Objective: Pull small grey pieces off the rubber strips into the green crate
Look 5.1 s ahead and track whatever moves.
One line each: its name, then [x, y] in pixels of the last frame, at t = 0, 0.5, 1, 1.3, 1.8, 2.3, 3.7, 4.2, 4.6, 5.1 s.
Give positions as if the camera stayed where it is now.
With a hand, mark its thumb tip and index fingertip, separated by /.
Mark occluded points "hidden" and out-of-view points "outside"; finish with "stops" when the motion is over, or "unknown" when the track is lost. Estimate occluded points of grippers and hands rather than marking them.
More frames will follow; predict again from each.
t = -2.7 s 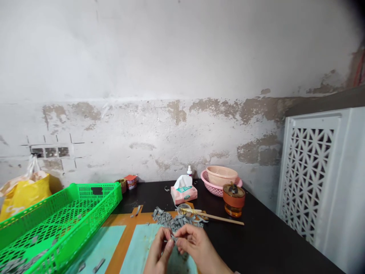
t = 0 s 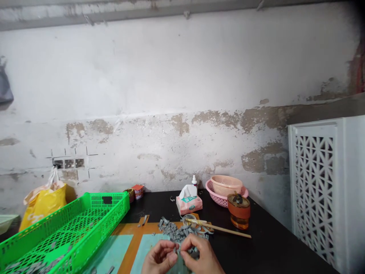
small grey strip: [177, 250] [178, 251] [176, 254] [176, 256] [180, 262] [180, 268] [183, 273] [181, 269] [179, 265] [175, 256]
right hand: [185, 254]/[183, 256] [184, 254]/[184, 260] [183, 256]/[181, 264] [182, 258]/[177, 262] [180, 263]/[180, 247] [184, 267]/[181, 269] outside/[186, 273] [178, 273]/[183, 258] [180, 267]/[183, 267] [177, 264]/[181, 263]

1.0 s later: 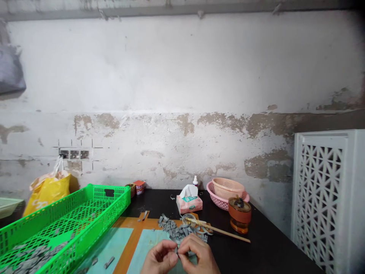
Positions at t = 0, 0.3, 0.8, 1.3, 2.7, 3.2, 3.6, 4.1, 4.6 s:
small grey strip: [177, 250] [176, 252] [180, 258] [180, 263] [183, 268] [181, 265] [179, 260] [176, 251] [182, 260]
left hand: [177, 255]/[175, 249] [178, 257]/[175, 252] [181, 259]/[180, 258] [182, 262]/[177, 263] [186, 270]/outside [182, 262]/[173, 262] [179, 258]/[169, 259] [176, 250]/[180, 249] [183, 263]/[182, 258]
right hand: [183, 252]/[181, 260] [182, 254]/[177, 258] [180, 259]/[180, 244] [184, 263]/[181, 265] [183, 271]/[185, 269] [179, 268]/[183, 255] [181, 263]/[183, 263] [178, 260]/[181, 259] [181, 256]/[180, 256]

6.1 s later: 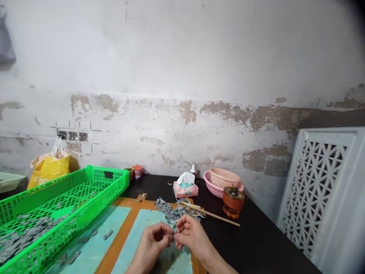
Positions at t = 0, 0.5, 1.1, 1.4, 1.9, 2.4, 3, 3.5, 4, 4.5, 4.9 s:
left hand: [176, 235]/[174, 237] [175, 235]/[177, 234] [177, 236]/[179, 235] [177, 231]/[174, 236] [177, 237]/[173, 240] [174, 231]/[175, 241] [173, 237]/[175, 244] [171, 233]/[172, 240] [172, 230]/[172, 236] [172, 224]/[174, 229] [173, 226]/[170, 236]
right hand: [174, 238]/[178, 228] [176, 236]/[178, 223] [175, 236]/[180, 229] [177, 233]/[183, 229] [175, 237]/[181, 232] [176, 235]/[182, 228] [176, 241]/[179, 233] [176, 241]/[173, 232] [178, 233]/[174, 233] [178, 232]/[176, 232] [177, 234]/[174, 232]

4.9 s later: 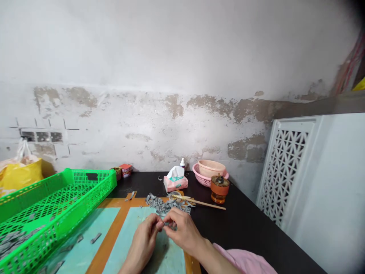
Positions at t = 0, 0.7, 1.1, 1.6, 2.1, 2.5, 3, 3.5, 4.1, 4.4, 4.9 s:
small grey strip: hidden hidden hidden hidden [173, 224] [174, 224] [169, 221] [166, 226] [165, 223] [168, 220] [166, 220]
left hand: [164, 220]/[161, 230] [51, 195]/[43, 199] [132, 232]/[137, 232] [157, 219]/[164, 217] [164, 234]/[164, 233] [169, 235]/[166, 237] [166, 218]/[161, 219] [167, 223]/[167, 229] [164, 219]/[164, 226] [156, 212]/[154, 218] [167, 218]/[166, 217]
right hand: [168, 227]/[165, 225] [172, 229]/[166, 231] [170, 226]/[164, 228] [171, 224]/[164, 223] [174, 213]/[171, 216] [175, 209]/[175, 213] [169, 216]/[170, 216] [168, 226]/[170, 224] [168, 227]/[165, 223] [174, 219]/[171, 219] [166, 217]/[167, 220]

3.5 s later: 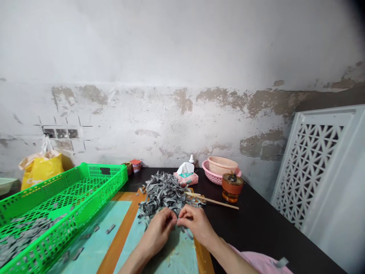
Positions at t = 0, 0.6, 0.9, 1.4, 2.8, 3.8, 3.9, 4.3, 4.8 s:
small grey strip: [177, 221] [175, 218] [178, 216] [177, 216] [178, 213] [178, 215] [178, 216] [177, 218] [176, 220]
left hand: [177, 219]/[177, 224] [175, 215]/[174, 221] [166, 207]/[164, 213] [178, 214]/[176, 212] [181, 217]/[178, 211] [183, 221]/[178, 214] [183, 222]/[177, 215] [184, 224]/[179, 218] [183, 227]/[181, 216]
right hand: [178, 221]/[180, 220] [178, 223]/[175, 218] [185, 215]/[181, 215] [177, 213]/[178, 216] [177, 211]/[180, 213] [179, 216]/[181, 217] [180, 216]/[180, 216] [178, 218]/[181, 213] [178, 220]/[182, 212]

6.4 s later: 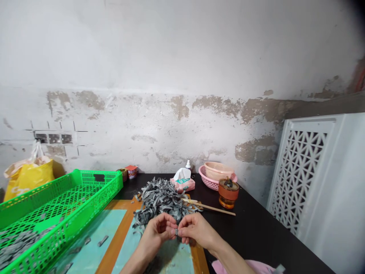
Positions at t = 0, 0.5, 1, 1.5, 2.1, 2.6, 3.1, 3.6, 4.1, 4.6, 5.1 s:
small grey strip: [177, 231] [175, 233] [171, 219] [174, 225] [176, 227] [175, 226] [176, 224] stops
left hand: [179, 231]/[176, 226] [177, 229]/[173, 222] [174, 224]/[175, 215] [180, 232]/[171, 224] [178, 230]/[177, 225] [178, 226]/[175, 225] [179, 225]/[177, 225] stops
right hand: [175, 233]/[179, 234] [174, 231]/[176, 233] [178, 218]/[179, 221] [174, 225]/[174, 223] [176, 231]/[179, 227] [174, 229]/[177, 226] [175, 226]/[180, 221] [174, 227]/[180, 220] [176, 225]/[181, 217] [177, 225]/[182, 220] [177, 224]/[183, 219]

